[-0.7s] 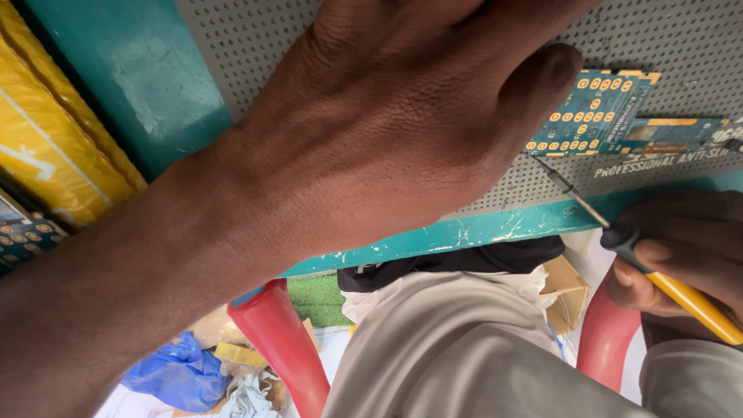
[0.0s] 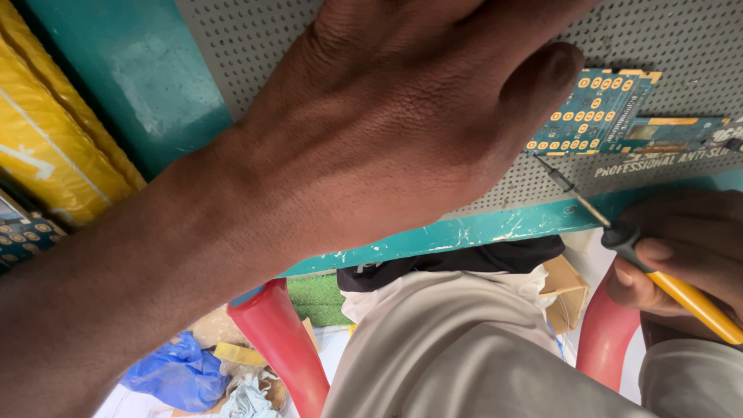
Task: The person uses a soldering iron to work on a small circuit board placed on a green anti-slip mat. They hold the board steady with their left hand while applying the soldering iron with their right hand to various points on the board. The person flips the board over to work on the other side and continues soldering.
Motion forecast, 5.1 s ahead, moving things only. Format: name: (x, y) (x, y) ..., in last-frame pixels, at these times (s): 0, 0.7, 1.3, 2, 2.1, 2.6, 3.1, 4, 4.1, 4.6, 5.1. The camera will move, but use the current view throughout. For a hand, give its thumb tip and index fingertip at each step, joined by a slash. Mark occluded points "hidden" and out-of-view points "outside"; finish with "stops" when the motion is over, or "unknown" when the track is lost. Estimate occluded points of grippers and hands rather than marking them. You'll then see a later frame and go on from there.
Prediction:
left hand: (506, 87)/(538, 50) (509, 90)/(538, 58) (509, 90)/(533, 62) (492, 94)/(509, 70) (479, 96)/(496, 73) (470, 107)/(489, 83) (472, 105)/(500, 76) (484, 128)/(521, 68) (486, 118)/(524, 67) (484, 108)/(519, 64) (507, 97)/(519, 64)
right hand: (604, 263)/(648, 250) (611, 259)/(651, 250) (618, 258)/(659, 250) (619, 260)/(658, 252) (618, 262)/(658, 252) (628, 257)/(656, 243) (618, 257)/(650, 243) (625, 251)/(657, 236) stops

